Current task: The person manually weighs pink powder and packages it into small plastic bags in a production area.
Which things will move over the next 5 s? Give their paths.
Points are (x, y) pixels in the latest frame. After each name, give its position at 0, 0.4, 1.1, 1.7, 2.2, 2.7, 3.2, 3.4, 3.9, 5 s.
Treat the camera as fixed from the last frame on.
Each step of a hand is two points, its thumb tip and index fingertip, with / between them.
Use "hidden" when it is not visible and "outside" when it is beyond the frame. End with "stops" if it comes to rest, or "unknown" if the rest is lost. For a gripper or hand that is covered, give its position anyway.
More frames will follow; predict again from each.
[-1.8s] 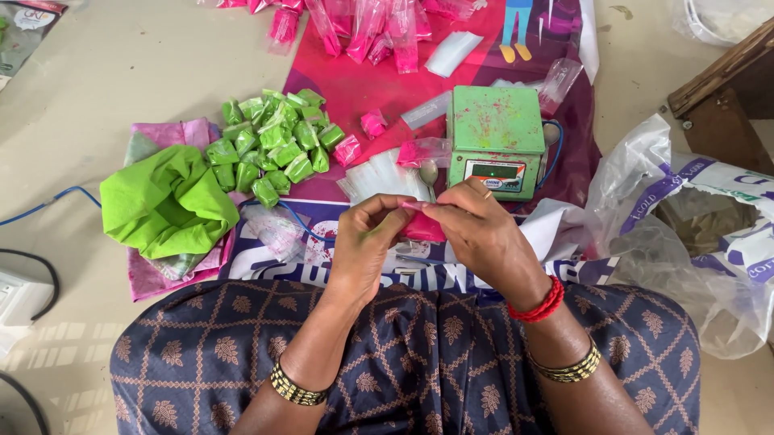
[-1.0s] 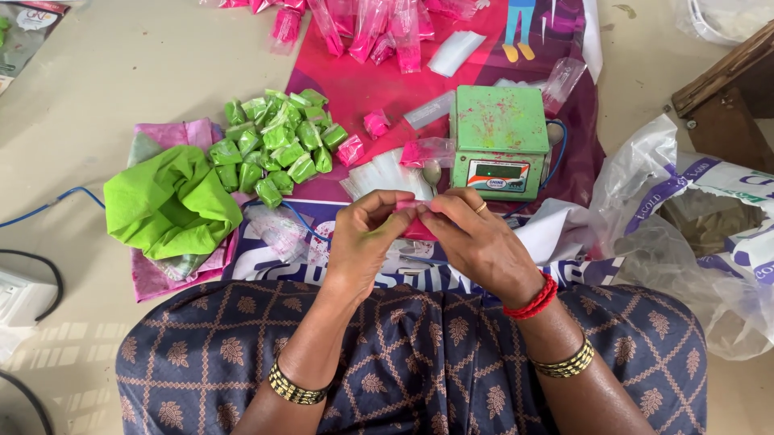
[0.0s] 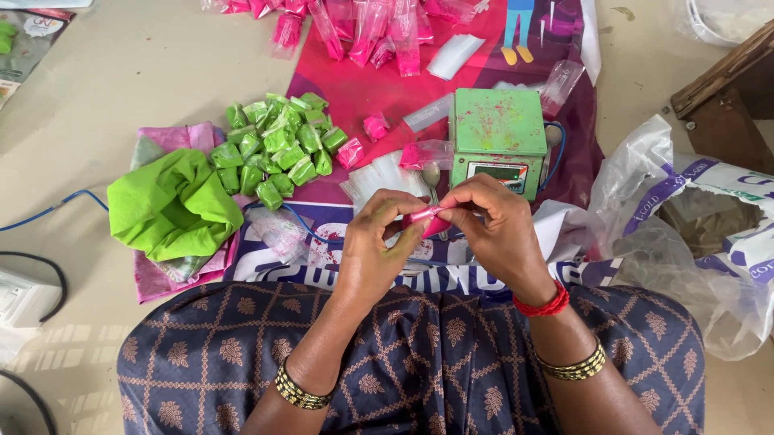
small folded pink powder packet: (427, 221) (421, 224) (366, 217) (363, 217) (384, 219) (400, 237) (403, 238) (404, 237) (405, 234) (367, 211)
blue stapler: hidden hidden hidden (405, 267) (420, 298) (433, 294) (436, 295) (438, 296) (435, 298) (410, 239)
left hand: (425, 224)/(424, 207) (418, 227)/(417, 211) (359, 222)/(354, 215) (356, 227)/(351, 220) (383, 238)/(377, 237) (401, 265)/(397, 253) (396, 275)/(403, 264) (396, 279)/(403, 265) (397, 275)/(404, 263) (357, 215)/(354, 216)
right hand: (442, 212)/(443, 206) (437, 213)/(431, 204) (434, 253)/(435, 242) (417, 283)/(413, 253) (444, 245)/(418, 252) (444, 241)/(429, 259) (447, 243)/(430, 258) (447, 248)/(432, 263) (440, 248)/(440, 271) (410, 249)/(427, 236)

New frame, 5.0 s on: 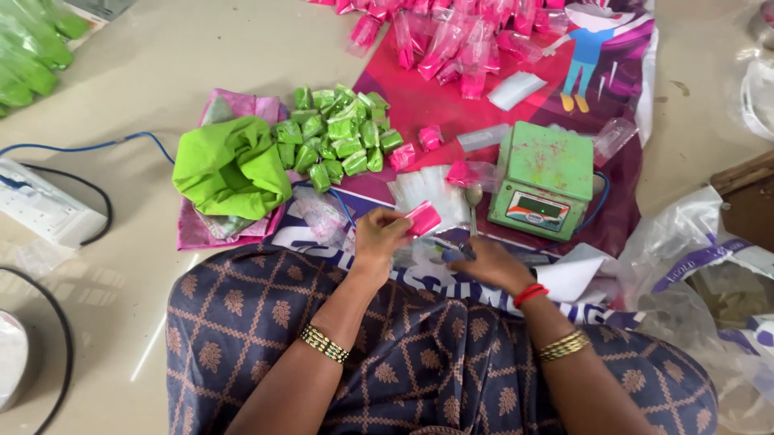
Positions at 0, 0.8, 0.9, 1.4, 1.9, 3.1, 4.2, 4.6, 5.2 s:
small folded pink powder packet: (422, 219) (384, 170) stops
open clear pouch of pink powder: (468, 174) (468, 174) (468, 174) (482, 175) (441, 198) (426, 219) (414, 201) (434, 211) (434, 211)
clear pouch filled with pink powder: hidden hidden hidden hidden hidden (458, 73) (458, 73) (458, 73) (445, 90)
left hand: (410, 220)/(406, 220) (448, 193)/(447, 183) (457, 191)/(459, 172) (469, 178)/(467, 176) (427, 191)/(426, 193) (407, 201)/(408, 204) (406, 198)/(409, 197) (394, 209)/(394, 196) (390, 226)/(387, 210)
right hand: (447, 264)/(461, 255) (443, 277)/(458, 249) (445, 279)/(458, 257) (450, 281)/(455, 259) (478, 243)/(478, 237) (533, 207)/(523, 217) (476, 190)/(473, 187) (468, 109)/(470, 102) (460, 97)/(459, 100)

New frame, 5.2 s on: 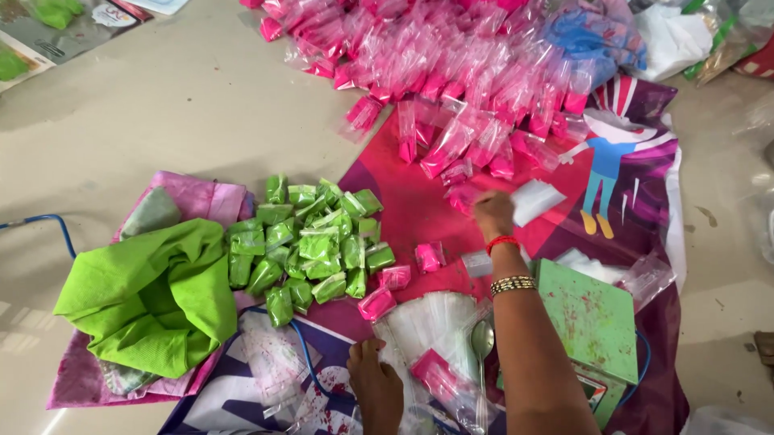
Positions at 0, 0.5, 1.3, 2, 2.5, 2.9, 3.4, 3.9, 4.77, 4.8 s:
clear pouch filled with pink powder: (466, 196) (471, 199) (626, 347) (646, 375) stops
left hand: (383, 368)/(381, 344) (385, 364)/(381, 342) (389, 359)/(383, 338) (387, 387)/(383, 361) (387, 394)/(377, 371) (389, 393)/(380, 372) (391, 392)/(384, 370) outside/(368, 429) outside outside
right hand: (480, 199)/(478, 202) (480, 201)/(497, 190) (621, 324)/(620, 310) (668, 426)/(662, 409) (649, 424)/(643, 406) (637, 421)/(632, 404) outside/(612, 413) outside outside outside

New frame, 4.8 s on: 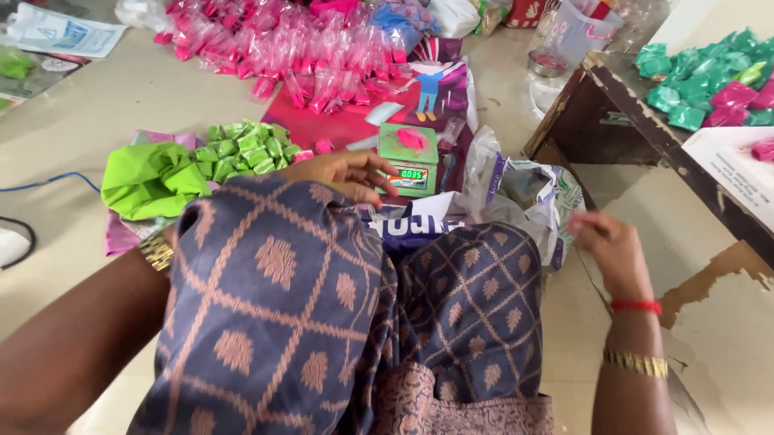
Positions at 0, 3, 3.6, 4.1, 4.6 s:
clear pouch filled with pink powder: (412, 140) (412, 140) (412, 140) (412, 140) (399, 161)
left hand: (374, 195)/(398, 176) (245, 191)/(254, 179) (360, 230)/(361, 236) (400, 297)/(394, 280) (397, 271)/(384, 265)

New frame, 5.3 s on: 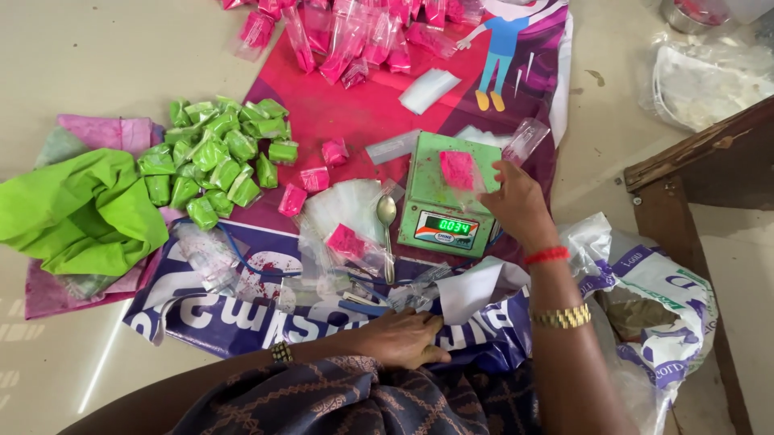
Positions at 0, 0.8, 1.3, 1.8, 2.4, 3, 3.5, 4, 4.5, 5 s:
open clear pouch of pink powder: (351, 245) (351, 245) (351, 245) (355, 233) (369, 248) (355, 252) (357, 248) stops
steel spoon: (387, 237) (387, 237) (387, 237) (440, 228) (387, 253) (396, 257) (401, 255) stops
left hand: (448, 362)/(432, 331) (378, 263)/(372, 263) (371, 271)/(379, 262) (351, 233)/(363, 218) (354, 255)/(374, 235) (336, 263)/(339, 239) (348, 260)/(356, 234) (343, 263)/(350, 238) stops
right hand: (481, 194)/(494, 169) (408, 267)/(410, 267) (382, 264)/(396, 261) (475, 240)/(472, 230) (389, 260)/(388, 246) (417, 256)/(416, 248) (428, 257)/(425, 250) (430, 256)/(427, 249) (436, 255)/(434, 247) (436, 256)/(433, 251)

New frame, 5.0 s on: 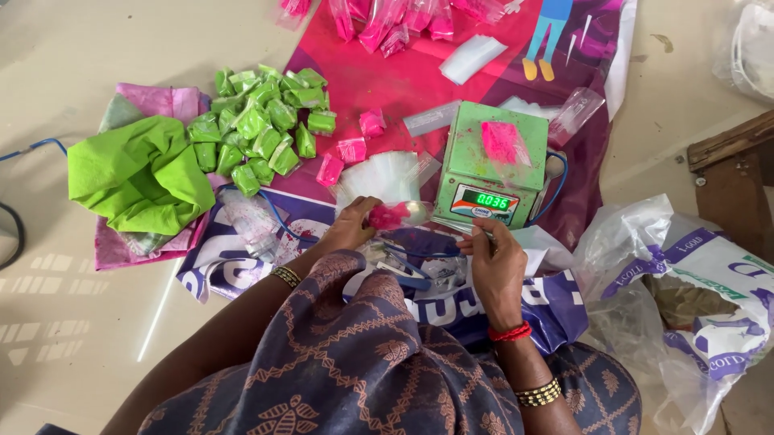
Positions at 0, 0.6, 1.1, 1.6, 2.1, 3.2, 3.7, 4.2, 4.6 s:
steel spoon: (445, 224) (506, 235) (567, 207) (540, 179) (552, 192) (446, 207) (432, 210) (458, 218) (509, 235)
right hand: (476, 229)/(473, 223) (551, 264)/(544, 254) (606, 238)/(602, 229) (552, 209)/(554, 192) (578, 223)/(583, 211) (469, 208)/(469, 200) (461, 209)/(458, 203) (498, 223)/(493, 218) (561, 259)/(554, 252)

